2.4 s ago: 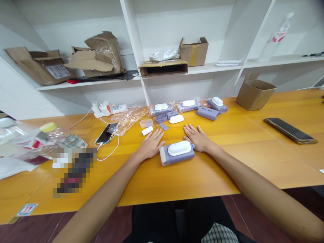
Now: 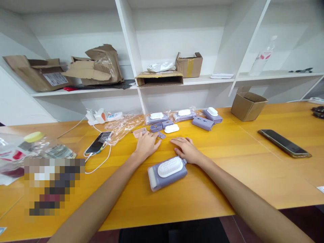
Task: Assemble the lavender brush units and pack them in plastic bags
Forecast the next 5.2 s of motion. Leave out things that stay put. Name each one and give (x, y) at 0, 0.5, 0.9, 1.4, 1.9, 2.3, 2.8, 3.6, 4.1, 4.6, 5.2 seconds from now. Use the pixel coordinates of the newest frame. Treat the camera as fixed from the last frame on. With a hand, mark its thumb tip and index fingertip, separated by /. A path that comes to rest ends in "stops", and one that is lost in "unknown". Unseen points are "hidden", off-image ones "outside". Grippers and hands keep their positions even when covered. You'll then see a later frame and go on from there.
metal coil spring: hidden (181, 131) (187, 133) (187, 133) (185, 134) (186, 133) (187, 135) (186, 141) (185, 134) (185, 134) (184, 137)
small lavender plastic plate: (161, 136) (165, 140) (167, 143) (171, 148) (175, 147) stops
left hand: (159, 140)/(159, 136) (168, 141)/(171, 143) (167, 145)/(171, 138) (171, 151)/(175, 149) (173, 151)/(173, 140) (175, 155)/(174, 138) (175, 156)/(175, 141) (175, 156)/(178, 145) (177, 155)/(175, 144) (176, 153)/(176, 144) (175, 152)/(175, 143)
right hand: (175, 149)/(169, 142) (171, 140)/(170, 148) (173, 139)/(172, 137) (174, 143)/(175, 140) (174, 144)/(172, 140) (175, 145)/(174, 142) (176, 147)/(175, 144) (179, 151)/(175, 148) (178, 149)/(178, 146) (178, 147)/(178, 144) (178, 149)/(175, 146)

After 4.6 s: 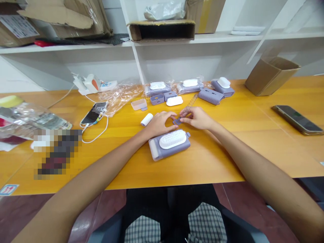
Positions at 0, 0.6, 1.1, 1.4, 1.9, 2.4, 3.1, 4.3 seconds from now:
metal coil spring: (189, 106) (187, 110) (186, 113) (185, 113) (182, 112) (184, 111) (186, 115) (187, 113)
right hand: (180, 120)/(179, 117) (180, 123)/(176, 119) (181, 123)/(176, 120) (180, 123)/(174, 121) (178, 122)/(175, 120) (176, 121)/(177, 119) stops

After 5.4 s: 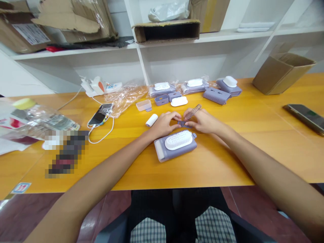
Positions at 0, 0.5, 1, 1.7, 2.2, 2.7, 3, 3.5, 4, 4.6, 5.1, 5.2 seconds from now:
metal coil spring: (193, 113) (187, 116) (189, 112) (194, 111) (197, 115) (199, 121) (200, 120) stops
left hand: (181, 127)/(182, 120) (181, 127)/(182, 120) (181, 127)/(181, 120) (183, 123)/(182, 123) (178, 122)/(178, 124) (176, 123)/(175, 125) (178, 123)/(179, 125) (182, 128)/(181, 125) (182, 126)/(181, 121) (181, 123)/(180, 122) stops
right hand: (186, 123)/(183, 120) (188, 125)/(183, 121) (184, 124)/(182, 120) (181, 123)/(187, 116) (180, 125)/(186, 118) (181, 129)/(178, 120) (182, 127)/(180, 123) stops

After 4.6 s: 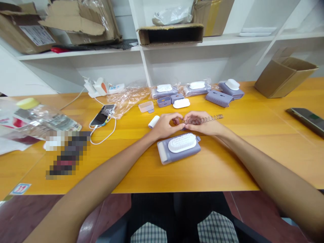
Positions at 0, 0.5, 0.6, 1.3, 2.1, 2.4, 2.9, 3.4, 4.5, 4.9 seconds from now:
metal coil spring: (204, 119) (205, 121) (205, 121) (206, 122) (200, 128) (196, 129) (201, 128) (207, 124) stops
left hand: (184, 125)/(183, 124) (186, 125)/(184, 124) (186, 126)/(184, 124) (187, 133)/(184, 124) (185, 130)/(187, 125) (187, 128)/(186, 123) stops
right hand: (185, 128)/(184, 123) (184, 127)/(184, 123) (185, 127)/(184, 123) (191, 127)/(187, 123) (192, 129)/(187, 128) (192, 127)/(187, 127) (190, 128)/(187, 126) (189, 126)/(187, 123) stops

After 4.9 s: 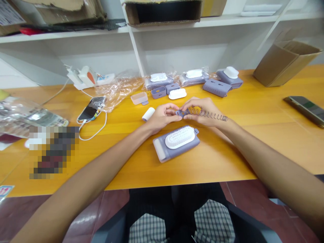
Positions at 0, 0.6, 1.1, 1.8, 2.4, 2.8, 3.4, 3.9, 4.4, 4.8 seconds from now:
metal coil spring: (207, 114) (205, 118) (201, 117) (202, 114) (202, 115) (202, 116) (202, 118) (198, 122) (198, 122) (200, 122)
left hand: (183, 119)/(179, 112) (181, 114)/(177, 110) (178, 115)/(170, 110) (181, 116)/(179, 108) (183, 115)/(180, 110) (183, 113)/(181, 109) (180, 116)/(178, 111) (177, 115)/(170, 112) stops

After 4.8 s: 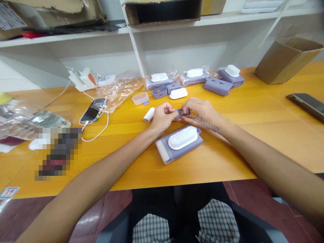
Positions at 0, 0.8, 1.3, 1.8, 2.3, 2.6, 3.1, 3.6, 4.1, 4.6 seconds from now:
metal coil spring: (202, 122) (201, 122) (206, 120) (208, 117) (213, 115) (212, 119) (203, 124) (206, 126) (207, 123) (202, 121)
left hand: (181, 114)/(171, 112) (187, 120)/(180, 111) (185, 114)/(180, 109) (184, 116)/(181, 111) (184, 118)/(179, 113) (184, 118)/(180, 113) (187, 119)/(182, 111) (188, 122)/(185, 111) (187, 120)/(183, 112) (186, 119)/(183, 111)

